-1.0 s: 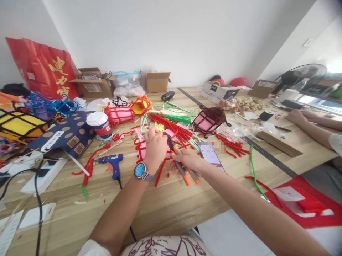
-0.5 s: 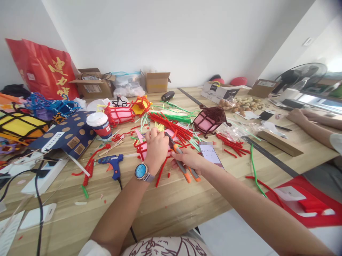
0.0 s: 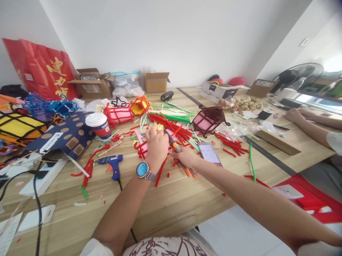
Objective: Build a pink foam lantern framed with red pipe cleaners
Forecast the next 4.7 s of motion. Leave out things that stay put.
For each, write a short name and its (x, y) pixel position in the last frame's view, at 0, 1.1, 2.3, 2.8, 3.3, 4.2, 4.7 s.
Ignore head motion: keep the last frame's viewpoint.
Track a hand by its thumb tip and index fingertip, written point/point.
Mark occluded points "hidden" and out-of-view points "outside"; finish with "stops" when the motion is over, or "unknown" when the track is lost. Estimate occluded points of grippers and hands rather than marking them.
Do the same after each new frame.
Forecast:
right hand: (167, 154)/(175, 156) (170, 153)/(175, 155) (170, 150)/(173, 153) (172, 148)/(177, 153) (172, 152)/(176, 152) (167, 155)/(170, 158) (166, 154)/(171, 158)

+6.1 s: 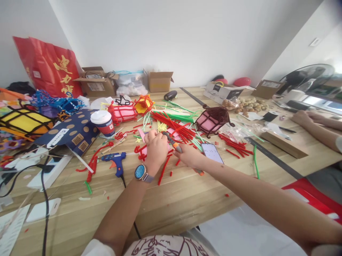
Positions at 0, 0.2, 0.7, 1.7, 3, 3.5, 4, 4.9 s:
pink foam lantern with red pipe cleaner frame: (151, 149) (150, 150) (149, 151) (149, 141) (155, 145) (154, 151) (154, 151) (150, 150)
orange and gray pliers: (182, 154) (179, 153) (180, 153) (189, 153) (185, 153) (182, 165) (180, 161) (181, 158)
left hand: (164, 139)/(167, 144) (162, 138)/(165, 143) (162, 138)/(164, 146) (166, 137)/(167, 140) (168, 145)/(169, 147) (188, 151)/(186, 158) (184, 151)/(182, 159) (165, 143)/(167, 149)
right hand: (173, 153)/(176, 154) (168, 152)/(173, 153) (172, 154)/(175, 154) (177, 150)/(180, 152) (172, 150)/(177, 152) (174, 164)/(172, 165) unknown

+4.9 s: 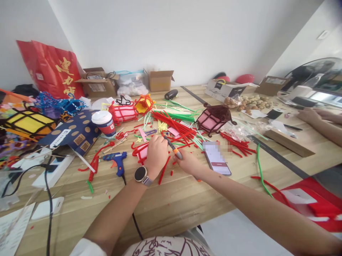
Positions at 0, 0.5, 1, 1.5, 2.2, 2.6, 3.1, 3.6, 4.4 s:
pink foam lantern with red pipe cleaner frame: (150, 150) (149, 149) (146, 145) (155, 144) (162, 154) (165, 155) (169, 155) (166, 147) (156, 156)
orange and gray pliers: (181, 158) (181, 158) (199, 177) (190, 180) stops
left hand: (165, 142)/(167, 149) (163, 140)/(164, 144) (154, 135)/(157, 136) (158, 138)/(161, 141) (162, 140)/(162, 142) (170, 144)/(171, 147) (169, 142)/(170, 148) (160, 140)/(161, 144) (157, 162)/(155, 148)
right hand: (174, 158)/(177, 158) (168, 158)/(176, 160) (191, 179)/(191, 178) (167, 138)/(165, 138) (168, 140)/(165, 143) (171, 144)/(179, 150) (172, 141)/(175, 148) (174, 129)/(176, 135) (164, 153)/(166, 156)

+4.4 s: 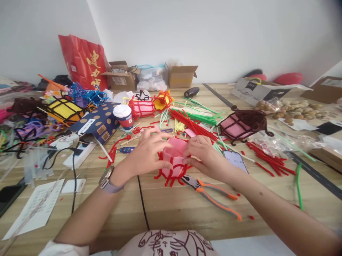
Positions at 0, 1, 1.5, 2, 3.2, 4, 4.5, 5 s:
pink foam lantern with red pipe cleaner frame: (173, 159) (164, 149) (162, 147) (159, 148) (159, 150) (159, 150) (160, 152) (151, 160)
orange and gray pliers: (208, 193) (208, 193) (208, 193) (208, 193) (199, 167) (202, 169) stops
left hand: (174, 166)/(173, 150) (167, 150)/(166, 145) (159, 152)/(144, 140) (163, 151)/(146, 131) (148, 185)/(158, 181) (131, 193)/(129, 198) (168, 164)/(141, 138) (155, 164)/(129, 149)
right hand: (182, 157)/(184, 161) (189, 153)/(187, 151) (180, 148)/(173, 144) (177, 153)/(170, 152) (195, 162)/(199, 160) (187, 179)/(181, 180) (164, 164)/(171, 137) (167, 176)/(166, 149)

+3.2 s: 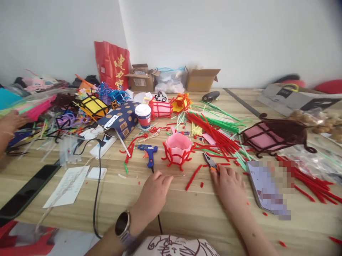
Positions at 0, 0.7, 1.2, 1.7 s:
pink foam lantern with red pipe cleaner frame: (178, 150) (178, 150) (177, 153) (168, 160)
left hand: (164, 184)/(174, 182) (148, 189)/(145, 193) (186, 167)/(160, 137) (173, 165)/(147, 147)
right hand: (213, 170)/(217, 168) (203, 185)/(197, 186) (181, 166)/(190, 140) (183, 178)/(184, 151)

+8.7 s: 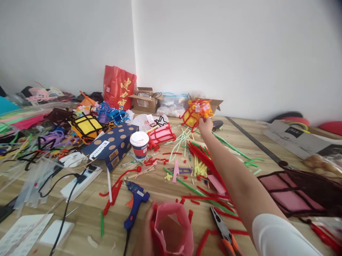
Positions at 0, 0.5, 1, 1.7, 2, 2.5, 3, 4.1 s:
pink foam lantern with red pipe cleaner frame: hidden hidden (171, 234) outside outside outside outside outside
yellow lantern with orange frame and flowers: (196, 113) (181, 130) stops
right hand: (196, 118)/(199, 117) (182, 134)/(184, 132) (189, 147)/(187, 150) outside outside outside outside (232, 235)/(221, 223)

